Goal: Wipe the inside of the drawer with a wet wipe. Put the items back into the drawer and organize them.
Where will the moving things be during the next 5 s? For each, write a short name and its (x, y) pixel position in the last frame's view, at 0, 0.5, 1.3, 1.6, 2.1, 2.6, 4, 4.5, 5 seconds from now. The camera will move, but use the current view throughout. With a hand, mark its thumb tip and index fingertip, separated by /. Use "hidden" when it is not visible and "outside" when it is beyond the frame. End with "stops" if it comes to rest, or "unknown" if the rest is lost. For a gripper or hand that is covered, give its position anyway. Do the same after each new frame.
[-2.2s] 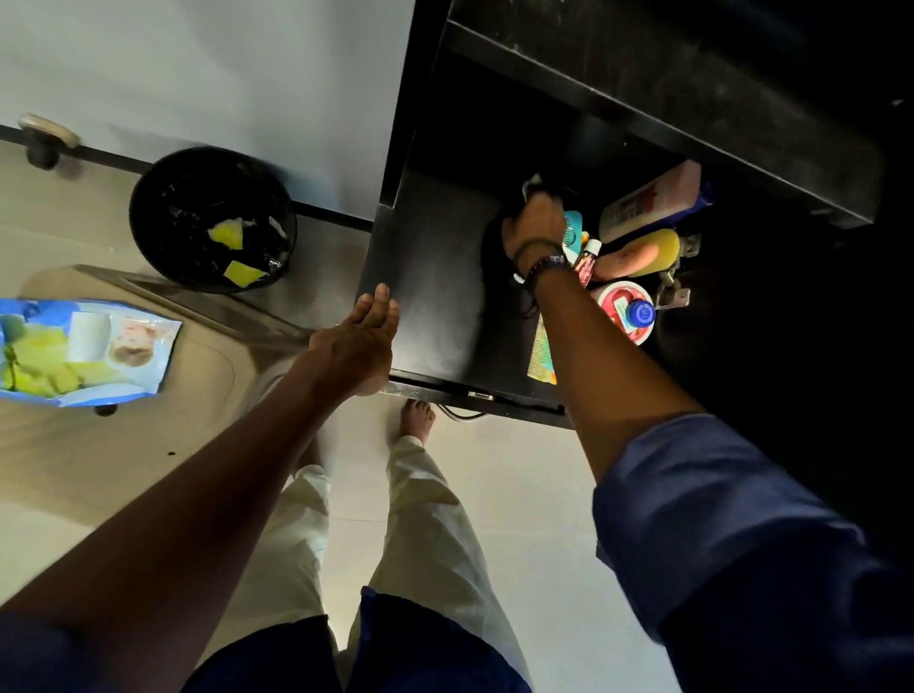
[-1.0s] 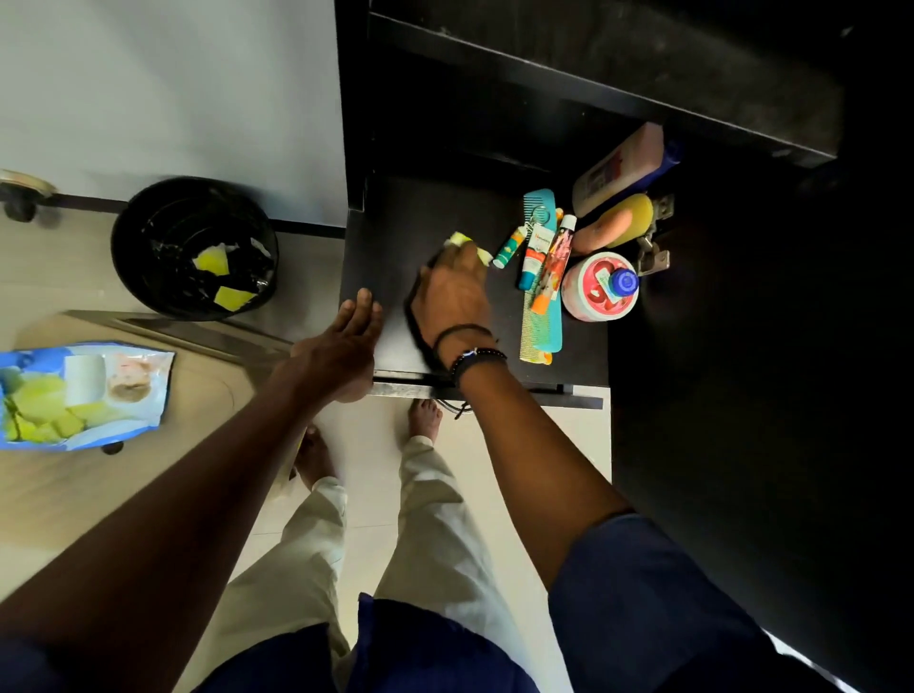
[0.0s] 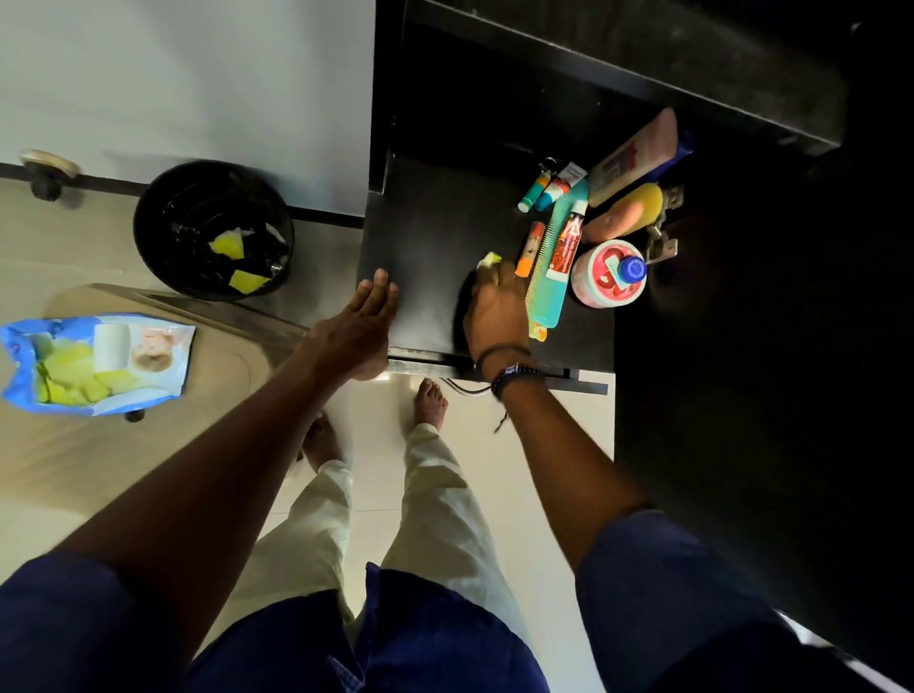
yellow-green wet wipe: (490, 263) (407, 314) (220, 230) (220, 230) (220, 230) (220, 230) hidden hidden hidden
pale pink lotion bottle: (634, 157) (634, 157) (634, 157) (634, 157) (634, 157) (639, 171) (586, 192) hidden hidden
dark blue bottle: (674, 154) (674, 154) (674, 154) (674, 154) (674, 154) hidden (694, 141) hidden hidden
left hand: (372, 342)/(390, 279) (335, 394)/(331, 335) (208, 349)/(193, 306) (266, 347)/(253, 292) (496, 250)/(489, 203) (653, 180)/(647, 166) (602, 188)/(651, 119) unknown
right hand: (485, 310)/(487, 278) (402, 346)/(388, 334) (252, 262)/(260, 249) (324, 299)/(335, 274) (573, 222)/(592, 206) (681, 165)/(682, 177) (663, 162)/(701, 97) unknown

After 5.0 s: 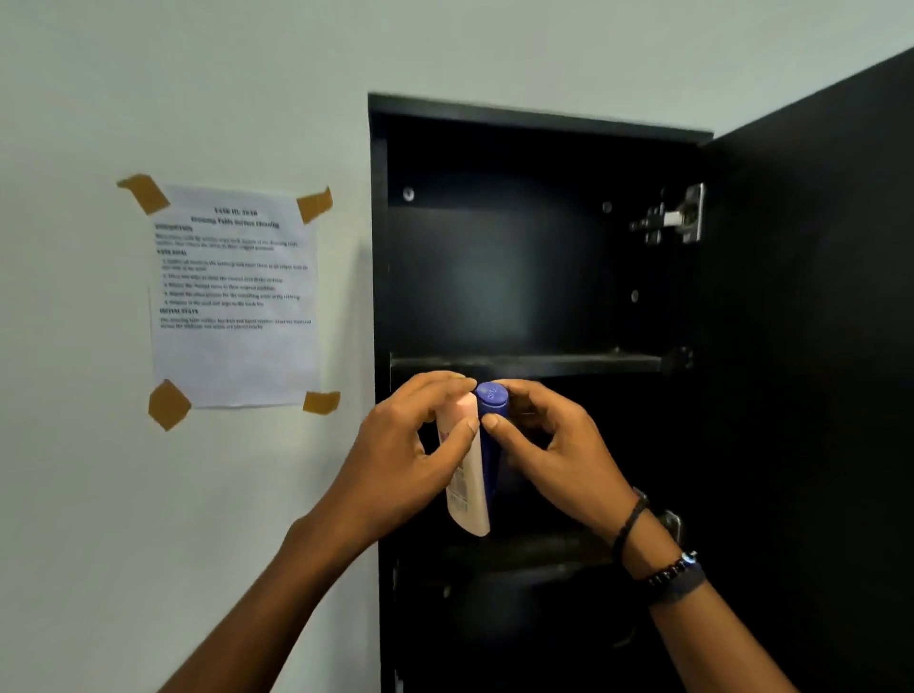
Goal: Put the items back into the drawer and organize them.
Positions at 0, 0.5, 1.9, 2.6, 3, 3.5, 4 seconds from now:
pale pink lotion bottle: (464, 464) (451, 293) (398, 306) (398, 307) (398, 317) stops
dark blue bottle: (491, 436) (484, 280) (419, 310) (419, 308) (419, 317) stops
left hand: (477, 411)/(477, 371) (471, 231)/(473, 202) (412, 330)/(367, 268) (406, 334)/(371, 297) (401, 383)/(384, 335) outside/(457, 658) outside
right hand: (492, 410)/(487, 379) (495, 235)/(491, 216) (416, 334)/(431, 312) (417, 342)/(433, 322) (440, 389)/(444, 356) outside/(485, 688) outside

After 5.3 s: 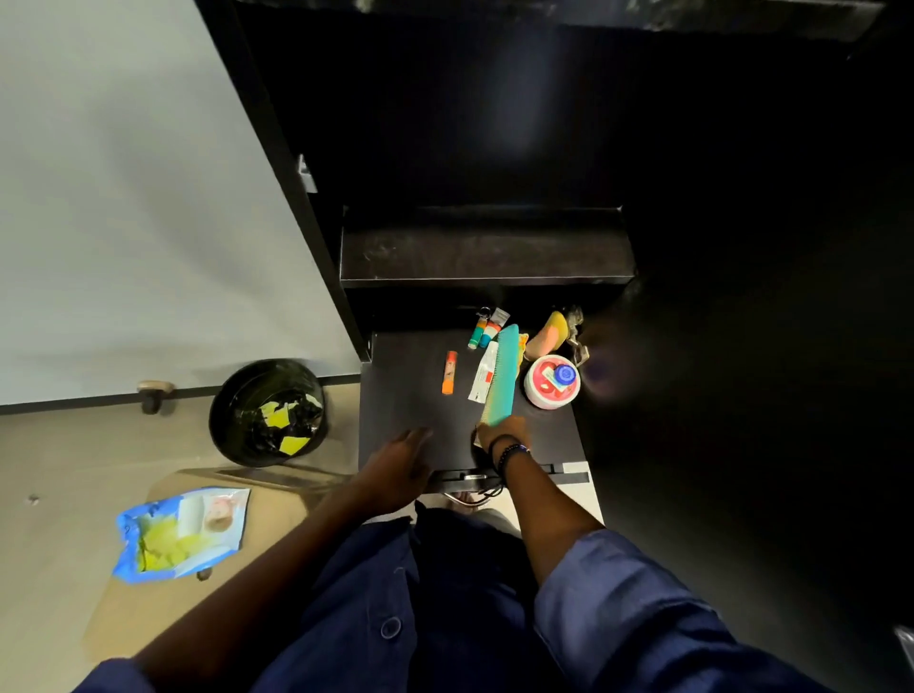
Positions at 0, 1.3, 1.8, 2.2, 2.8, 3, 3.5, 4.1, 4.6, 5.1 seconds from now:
teal and yellow combs: (503, 377) (483, 328) (534, 187) outside outside outside outside outside outside outside
left hand: (429, 465)/(427, 428) (386, 297)/(373, 257) (391, 192)/(365, 94) outside outside outside outside outside (546, 185)/(545, 85) (507, 422)/(500, 362)
right hand: (477, 425)/(502, 425) (541, 391)/(554, 348) (671, 219)/(697, 165) outside outside outside outside outside (604, 159)/(637, 118) (539, 422)/(578, 399)

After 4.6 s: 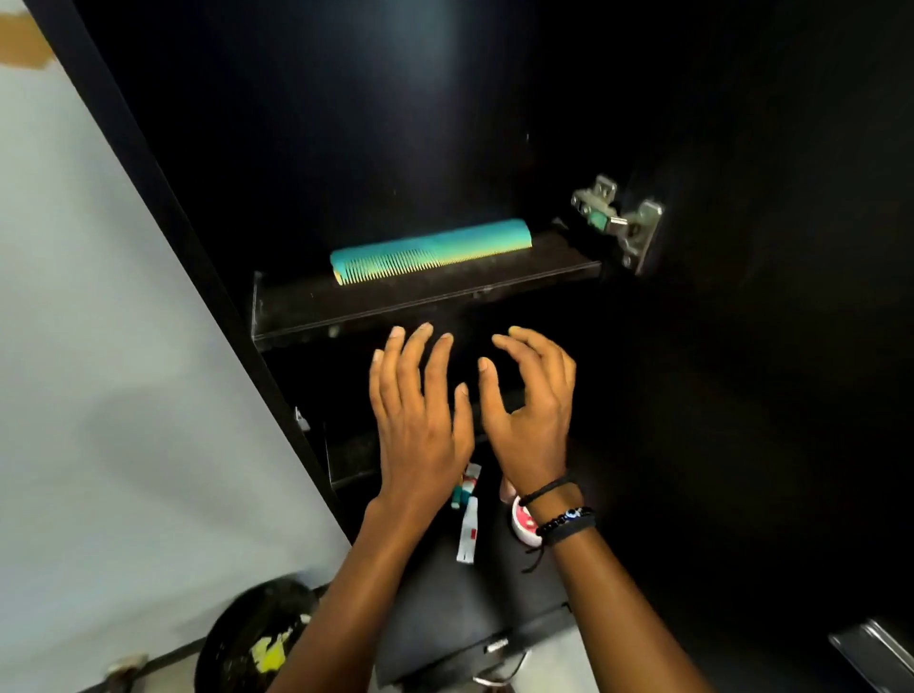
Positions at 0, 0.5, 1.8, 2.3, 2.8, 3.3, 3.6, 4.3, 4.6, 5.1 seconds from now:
round cream jar with red lid: (527, 522) (527, 522) (488, 520) (424, 496) (378, 435) (350, 420) stops
peach squeeze bottle: (507, 490) (507, 490) (507, 490) (507, 490) (507, 490) (507, 490) (506, 487) (505, 481) (504, 479) (459, 481)
yellow squeeze bottle: (521, 468) (521, 468) (521, 468) (521, 468) (521, 468) (521, 468) (521, 468) (519, 470) (512, 470) (478, 473)
left hand: (460, 385)/(440, 336) (503, 566)/(480, 511) (452, 552)/(430, 524) (399, 491)/(398, 487) (319, 475)/(344, 473) (344, 490)/(366, 481) (407, 504)/(403, 490) (512, 482)/(511, 461) (501, 487)/(500, 465) (461, 483)/(456, 457)
right hand: (489, 363)/(498, 338) (532, 558)/(558, 523) (462, 539)/(479, 517) (422, 547)/(435, 475) (362, 480)/(381, 413) (338, 462)/(366, 400) (441, 450)/(433, 420) (526, 471)/(515, 453) (520, 463)/(511, 453) (479, 467)/(473, 458)

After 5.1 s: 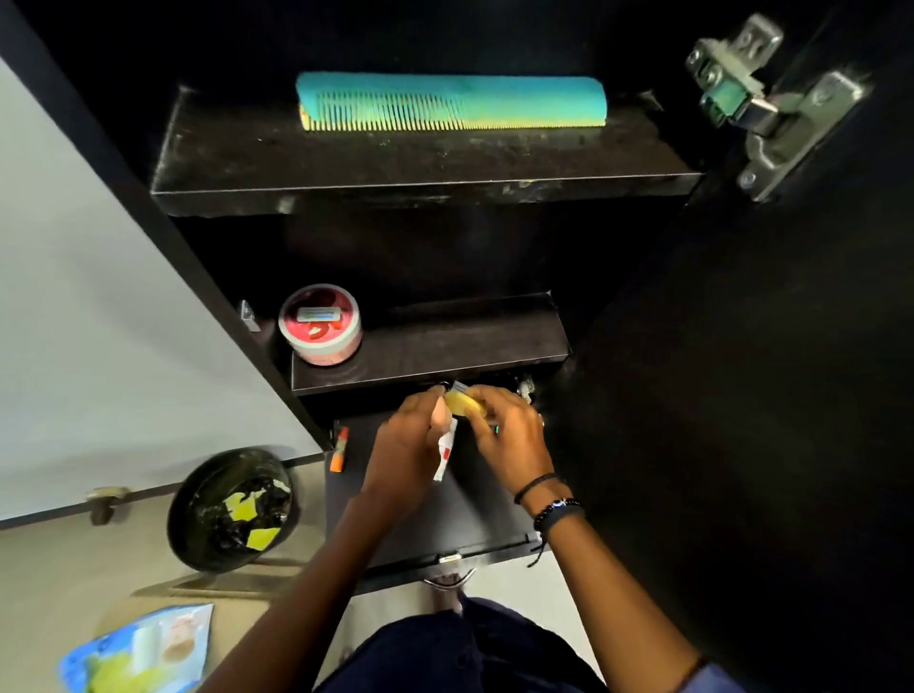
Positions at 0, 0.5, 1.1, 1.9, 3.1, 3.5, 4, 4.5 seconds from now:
peach squeeze bottle: (441, 414) (403, 336) (399, 316) (395, 307) stops
yellow squeeze bottle: (464, 404) (440, 327) (422, 301) stops
red and white ointment tube: (444, 453) (444, 453) (444, 453) (444, 453) (449, 452) (429, 493) (397, 512) (360, 509)
white lip balm tube with teal cap: (452, 403) (452, 403) (452, 403) (452, 403) (452, 403) (456, 397) (455, 460) (370, 475)
left hand: (442, 419)/(442, 388) (400, 348)/(401, 293) (394, 312)/(394, 309) (409, 351)/(414, 303) (454, 468)/(431, 459) (441, 505)/(420, 504) (401, 512)/(398, 521) (361, 524)/(370, 507)
right hand: (466, 405)/(461, 393) (452, 309)/(454, 295) (428, 302)/(427, 282) (441, 339)/(447, 318) (468, 457)/(477, 426) (449, 398)/(458, 406) (434, 483)/(446, 489) (379, 520)/(368, 497)

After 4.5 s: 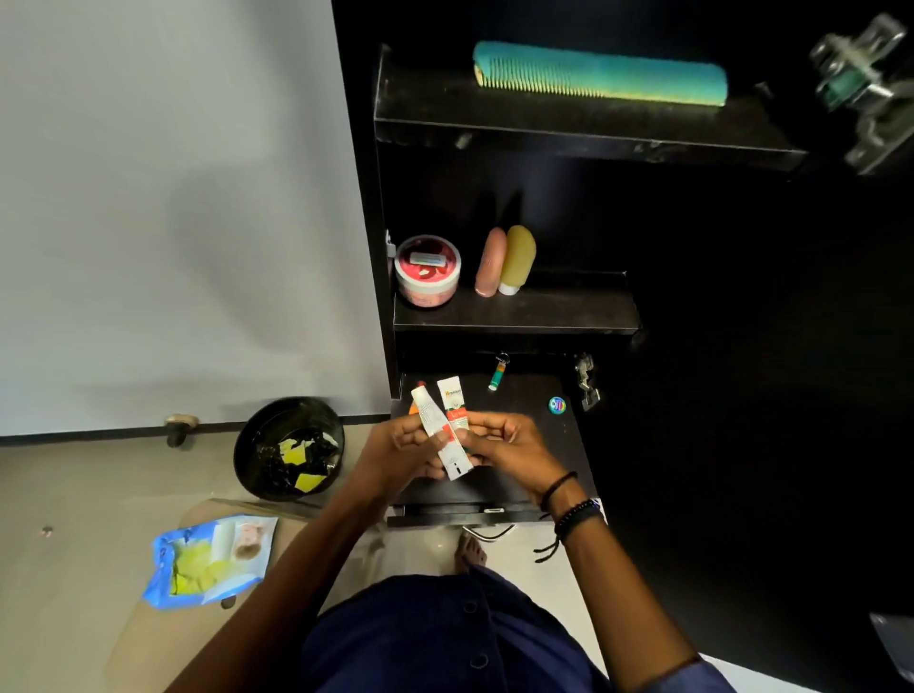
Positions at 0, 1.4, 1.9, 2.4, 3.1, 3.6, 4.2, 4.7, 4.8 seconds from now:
red and white ointment tube: (441, 432) (572, 47) (571, 96) stops
white lip balm tube with teal cap: (454, 403) (580, 23) (579, 55) stops
orange lip balm stick: (416, 400) (416, 400) (416, 400) (417, 394) (420, 387) (434, 391) (431, 395) (442, 313) (447, 290)
green keychain inhaler: (497, 374) (497, 374) (497, 374) (497, 374) (497, 374) (497, 374) (490, 393) (484, 310) (485, 290)
left hand: (448, 438)/(452, 429) (538, 118)/(524, 33) (522, 158)/(530, 88) (488, 343)/(501, 305) (431, 428)/(435, 400) (441, 407)/(439, 390) (433, 420)/(436, 409) (454, 338)/(456, 305) (465, 320)/(470, 287)
right hand: (458, 441)/(450, 421) (615, 78)/(612, 13) (613, 128)/(623, 59) (518, 332)/(527, 299) (507, 402)/(503, 375) (494, 396)/(488, 373) (493, 407)/(489, 402) (503, 329)/(490, 308) (500, 314)/(486, 293)

